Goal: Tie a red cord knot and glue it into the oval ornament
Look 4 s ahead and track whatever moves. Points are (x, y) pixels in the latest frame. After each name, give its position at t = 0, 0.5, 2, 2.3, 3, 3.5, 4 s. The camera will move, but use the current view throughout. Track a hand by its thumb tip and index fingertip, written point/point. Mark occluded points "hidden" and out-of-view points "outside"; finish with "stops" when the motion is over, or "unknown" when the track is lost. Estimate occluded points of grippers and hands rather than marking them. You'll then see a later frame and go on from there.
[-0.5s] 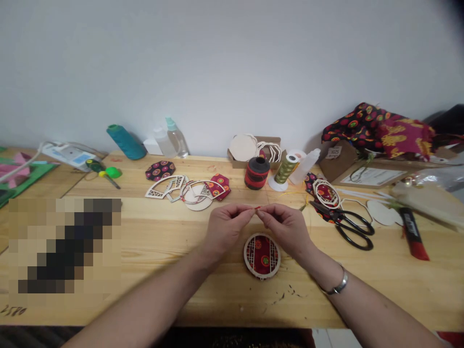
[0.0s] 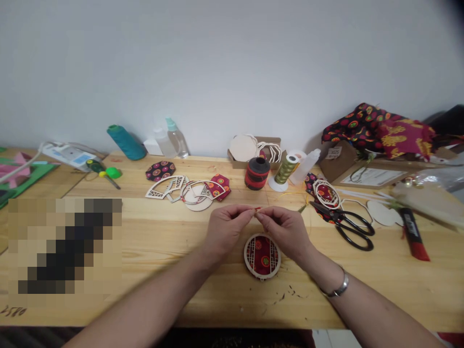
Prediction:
right hand: (258, 214)/(254, 218) (256, 223)/(252, 224) (264, 213)/(258, 213) (262, 213)/(260, 212) (260, 213)/(258, 208) (260, 213)/(255, 209) (260, 217)/(254, 219)

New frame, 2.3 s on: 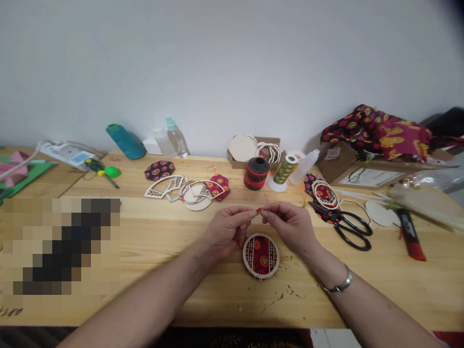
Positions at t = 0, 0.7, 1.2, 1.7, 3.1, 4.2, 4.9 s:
right hand: (262, 213)/(259, 213) (259, 213)/(258, 208) (259, 213)/(254, 209) (259, 218)/(253, 219) (260, 220)/(251, 222) (258, 214)/(260, 214) (262, 211)/(262, 216)

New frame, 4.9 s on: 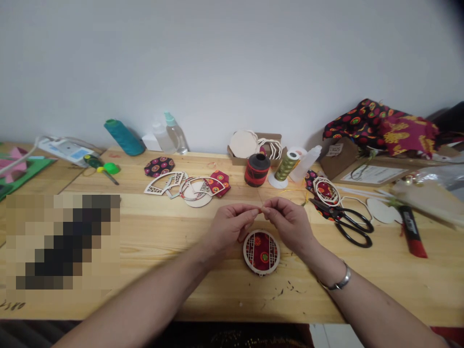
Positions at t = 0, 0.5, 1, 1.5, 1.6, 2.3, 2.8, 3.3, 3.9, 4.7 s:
red cord with thin gold thread: (261, 209) (262, 208) (262, 210) (242, 208) (241, 208) (239, 208) (237, 205) (238, 201) (242, 200) (243, 206)
black scissors: (343, 218) (343, 218) (343, 218) (343, 218) (343, 218) (339, 217) (317, 216) (286, 216) (266, 217) (338, 217)
left hand: (260, 210)/(264, 212) (261, 212)/(267, 209) (262, 214)/(264, 215) (249, 197)/(247, 199) (248, 196)/(245, 197) (247, 196)/(245, 196) (244, 193)/(242, 193) (241, 190)/(242, 187) (244, 194)/(245, 194) (246, 196)/(246, 197)
right hand: (263, 208)/(263, 212) (263, 207)/(263, 212) (262, 211)/(262, 213) (259, 213)/(254, 200) (264, 210)/(260, 194) (351, 225)/(346, 215) unknown

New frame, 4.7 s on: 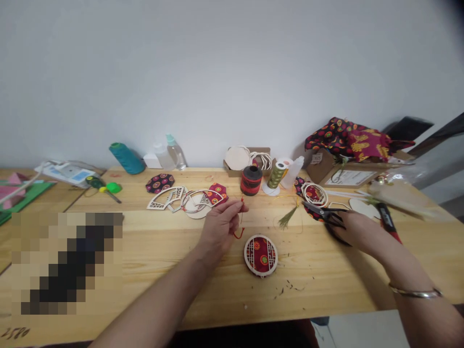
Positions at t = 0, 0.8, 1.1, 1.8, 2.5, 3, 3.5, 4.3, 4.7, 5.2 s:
red cord with thin gold thread: (241, 213) (244, 207) (248, 209) (250, 226) (253, 213) stops
left hand: (244, 203)/(243, 205) (247, 204)/(243, 210) (250, 208)/(246, 211) (266, 227)/(263, 233) (257, 212)/(254, 220) (254, 210)/(252, 219) (254, 210)/(252, 218) (251, 211)/(251, 217) (251, 211)/(250, 219) (254, 211)/(254, 217)
right hand: (333, 222)/(337, 226) (252, 223)/(242, 222) (253, 225)/(242, 224) (252, 227)/(250, 228) (255, 213)/(255, 212) (255, 213)/(254, 213) (254, 216)/(253, 218) (265, 204)/(261, 204) (258, 215)/(251, 216) (257, 215)/(255, 218)

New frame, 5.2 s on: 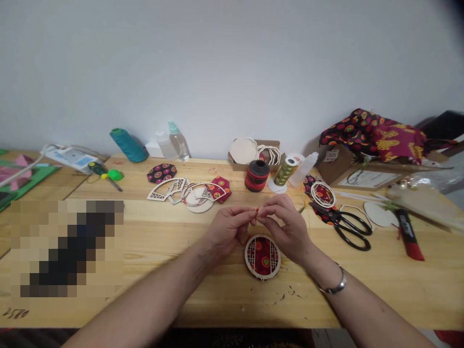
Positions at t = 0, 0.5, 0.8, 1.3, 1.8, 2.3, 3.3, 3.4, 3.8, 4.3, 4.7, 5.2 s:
left hand: (259, 210)/(258, 216) (258, 213)/(257, 222) (259, 216)/(260, 224) (258, 217)/(263, 223) (257, 216)/(264, 217) (258, 217)/(266, 213) (255, 220)/(267, 220) (255, 220)/(265, 220) (258, 217)/(262, 220) (255, 215)/(259, 216) (255, 211)/(255, 215) (253, 209)/(254, 212)
right hand: (261, 214)/(259, 218) (264, 215)/(260, 219) (265, 216)/(261, 221) (264, 216)/(261, 221) (262, 217)/(257, 210) (261, 218)/(256, 214) (261, 217)/(258, 223) (262, 217)/(259, 223) (263, 216)/(260, 224) (260, 221)/(256, 229) (258, 231)/(256, 237) (259, 220)/(258, 219)

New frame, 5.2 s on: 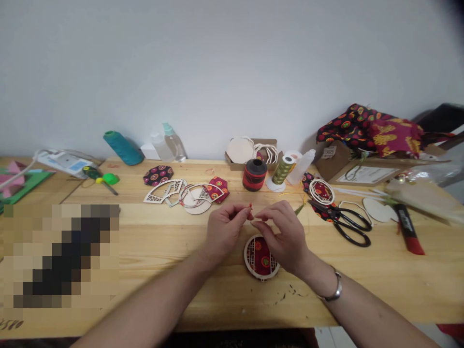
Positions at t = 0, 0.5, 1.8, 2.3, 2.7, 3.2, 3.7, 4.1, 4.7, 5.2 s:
left hand: (250, 209)/(252, 212) (254, 212)/(255, 213) (249, 209)/(253, 216) (249, 210)/(253, 218) (252, 211)/(255, 220) (253, 216)/(257, 220) (251, 214)/(256, 217) (253, 208)/(255, 217) (259, 214)/(262, 219) (255, 211)/(263, 213)
right hand: (257, 220)/(256, 219) (259, 227)/(250, 228) (258, 239)/(249, 241) (255, 248)/(248, 250) (259, 242)/(251, 247) (257, 243)/(252, 249) (257, 241)/(250, 251) (244, 254)/(244, 260) (261, 210)/(258, 209) (264, 209)/(262, 213)

